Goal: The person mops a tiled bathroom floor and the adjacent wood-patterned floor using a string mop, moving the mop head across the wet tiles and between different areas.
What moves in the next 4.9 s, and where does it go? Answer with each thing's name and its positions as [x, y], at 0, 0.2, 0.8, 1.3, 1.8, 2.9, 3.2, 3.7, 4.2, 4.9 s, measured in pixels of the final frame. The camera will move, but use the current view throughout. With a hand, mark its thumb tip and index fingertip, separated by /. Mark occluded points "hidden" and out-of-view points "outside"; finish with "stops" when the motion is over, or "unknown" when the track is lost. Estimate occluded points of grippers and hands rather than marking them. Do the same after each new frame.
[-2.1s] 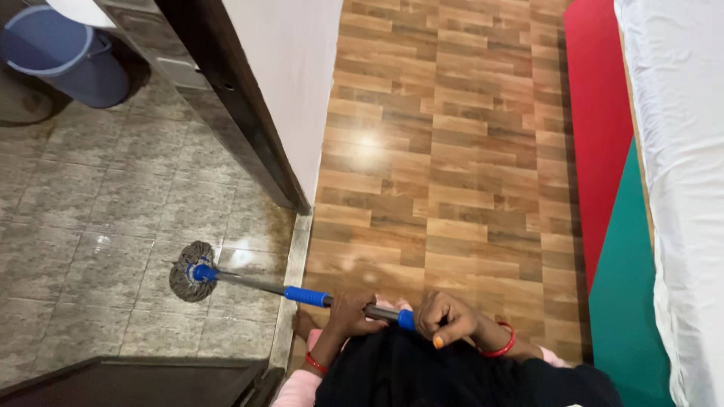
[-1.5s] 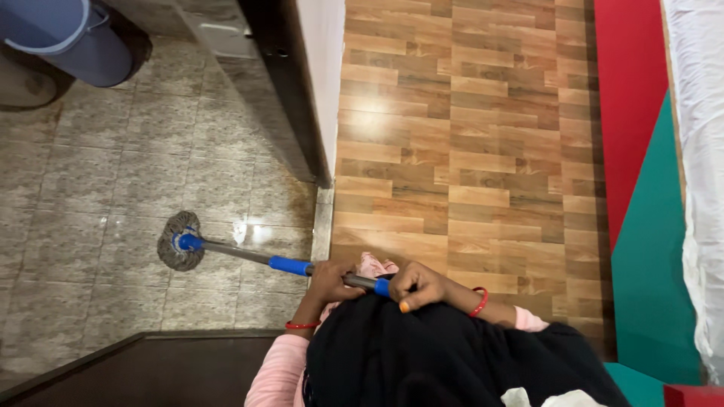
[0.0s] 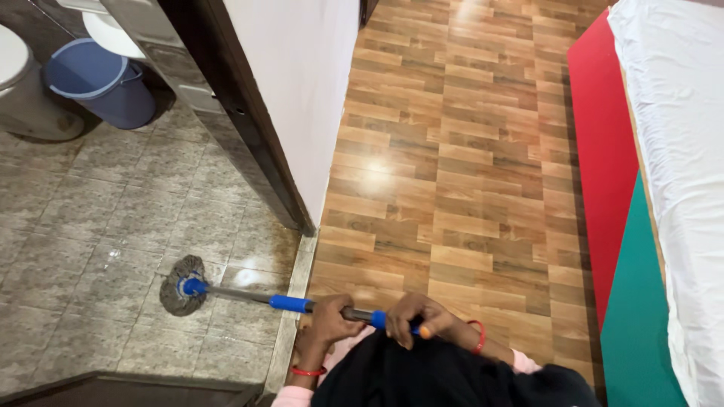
string mop with blue and steel handle: [288, 303] [290, 302] [194, 280] [183, 270] [265, 328] [220, 360] [177, 352] [222, 365] [258, 389] [174, 345]
left hand: [366, 321]/[348, 311] [374, 326]/[352, 313] [281, 312]/[264, 296] [263, 295]/[249, 281] [356, 332]/[335, 325] [334, 359]/[312, 345] [283, 350]/[264, 337] [326, 353]/[313, 335] [391, 374]/[390, 346] [298, 332]/[285, 329]
right hand: [428, 334]/[413, 343] [405, 339]/[423, 342] [275, 326]/[304, 327] [258, 304]/[276, 309] [394, 362]/[394, 363] outside/[374, 393] [305, 405]/[316, 383] [358, 404]/[366, 393] outside [295, 392]/[302, 380]

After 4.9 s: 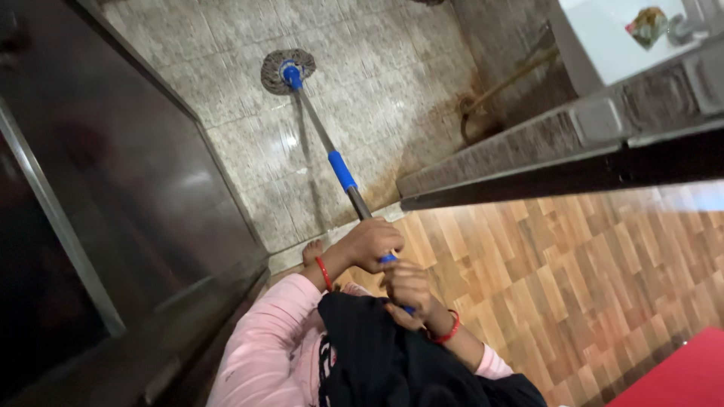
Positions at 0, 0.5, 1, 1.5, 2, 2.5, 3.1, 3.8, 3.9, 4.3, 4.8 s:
string mop with blue and steel handle: [340, 171] [332, 136] [364, 245] [374, 258] [343, 169] [327, 162] [351, 290] [349, 270] [350, 247] [346, 172] [348, 208]
left hand: [396, 263]/[393, 251] [376, 216]/[381, 196] [433, 343]/[431, 330] [444, 376]/[446, 362] [381, 259]/[383, 253] [359, 246]/[363, 241] [432, 399]/[429, 384] outside/[436, 396] [424, 383]/[433, 364] [397, 256]/[399, 249] [408, 288]/[407, 279]
right hand: [387, 307]/[395, 304] [371, 246]/[382, 249] outside/[455, 406] outside [377, 299]/[394, 296] [356, 284]/[380, 279] outside outside outside [403, 290]/[425, 292] [412, 329]/[437, 331]

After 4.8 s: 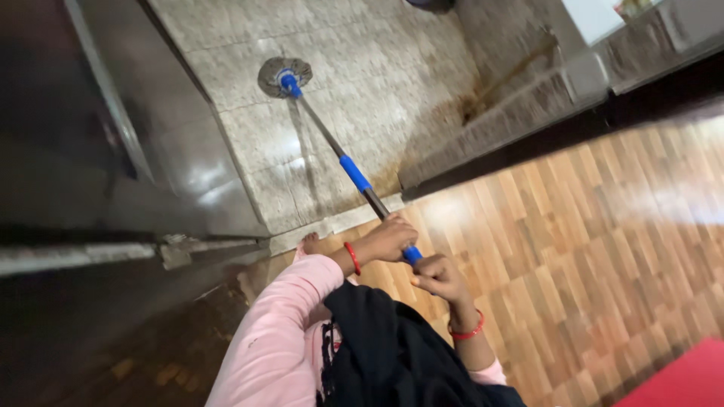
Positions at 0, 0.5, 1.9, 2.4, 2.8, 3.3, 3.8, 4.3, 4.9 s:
string mop with blue and steel handle: [354, 174] [382, 274] [353, 176] [373, 263] [376, 251] [364, 168] [346, 148] [370, 203] [332, 266]
left hand: [409, 255]/[408, 246] [458, 395]/[464, 373] [396, 254]/[404, 230] [444, 378]/[440, 352] [436, 365]/[434, 340] [413, 247]/[413, 237] [378, 215]/[379, 209] [407, 288]/[416, 264] [323, 342]/[303, 315]
right hand: [413, 281]/[437, 285] outside [405, 274]/[419, 293] outside outside [442, 257]/[451, 281] [382, 240]/[398, 254] [416, 277]/[422, 306] [343, 327]/[337, 297]

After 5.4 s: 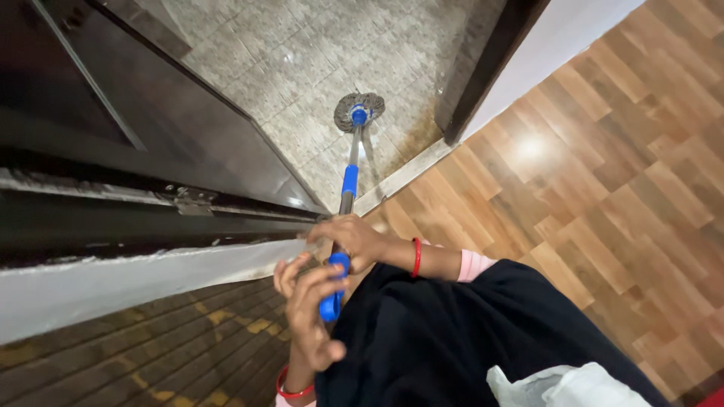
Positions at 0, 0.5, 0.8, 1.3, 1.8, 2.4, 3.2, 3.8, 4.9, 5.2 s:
string mop with blue and steel handle: [350, 181] [336, 150] [333, 101] [347, 49] [335, 105] [325, 169] [363, 27] [362, 33] [295, 161] [317, 106]
left hand: [341, 348]/[343, 285] [342, 301]/[352, 291] [344, 226]/[351, 214] [359, 148]/[367, 127] [326, 216]/[334, 206] [317, 310]/[331, 309] [367, 118]/[374, 109] [356, 120]/[361, 113] [264, 301]/[268, 299] [294, 232]/[302, 227]
right hand: [331, 269]/[311, 239] [331, 250]/[334, 236] [328, 194]/[337, 181] [351, 134]/[352, 123] [328, 193]/[329, 180] [316, 267]/[313, 247] [347, 110]/[359, 101] [334, 119]/[348, 105] [285, 268]/[279, 255] [308, 208]/[307, 193]

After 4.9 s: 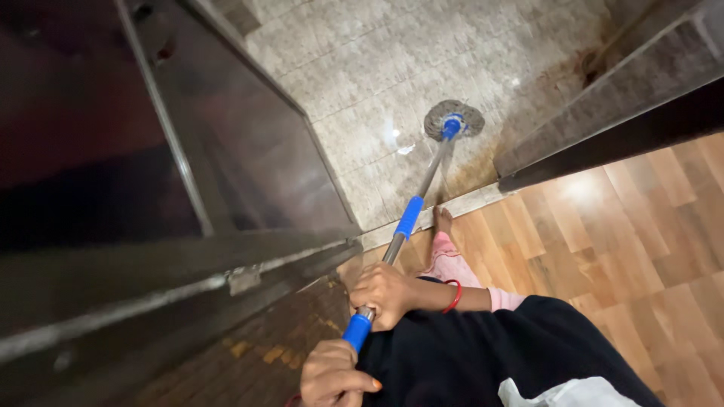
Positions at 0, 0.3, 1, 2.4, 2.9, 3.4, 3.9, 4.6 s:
string mop with blue and steel handle: [409, 216] [442, 159] [485, 93] [439, 167] [490, 90] [451, 148] [368, 279] [414, 195]
left hand: [360, 375]/[370, 381] [402, 302]/[417, 303] [463, 187]/[471, 180] [416, 322]/[430, 321] [467, 190]/[474, 183] [397, 255]/[408, 249] outside [376, 389]/[362, 381]
right hand: [369, 323]/[366, 309] [401, 261]/[404, 246] [433, 173]/[435, 155] [398, 288]/[405, 270] [436, 168]/[434, 167] [383, 261]/[375, 238] outside [382, 334]/[391, 307]

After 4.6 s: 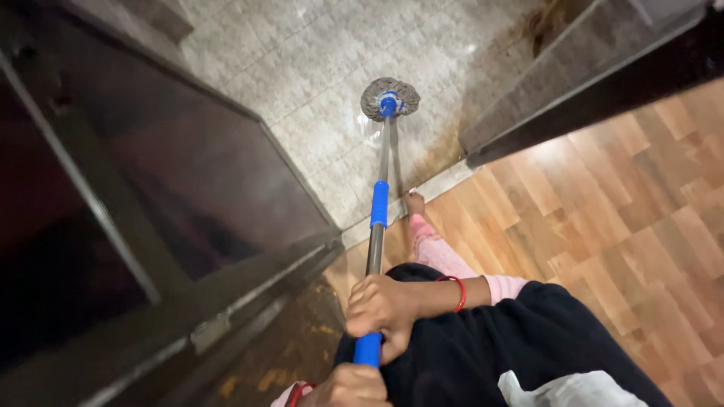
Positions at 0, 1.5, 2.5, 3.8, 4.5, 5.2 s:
string mop with blue and steel handle: [379, 203] [357, 270] [388, 146] [353, 256] [387, 168] [389, 116]
left hand: outside outside [422, 327]/[442, 327] outside [418, 331]/[425, 329] [415, 236]/[410, 226]
right hand: [370, 360]/[374, 329] [358, 392]/[338, 374] [390, 280]/[391, 259] [350, 393]/[317, 363] [385, 311]/[374, 291] [373, 228]/[368, 217]

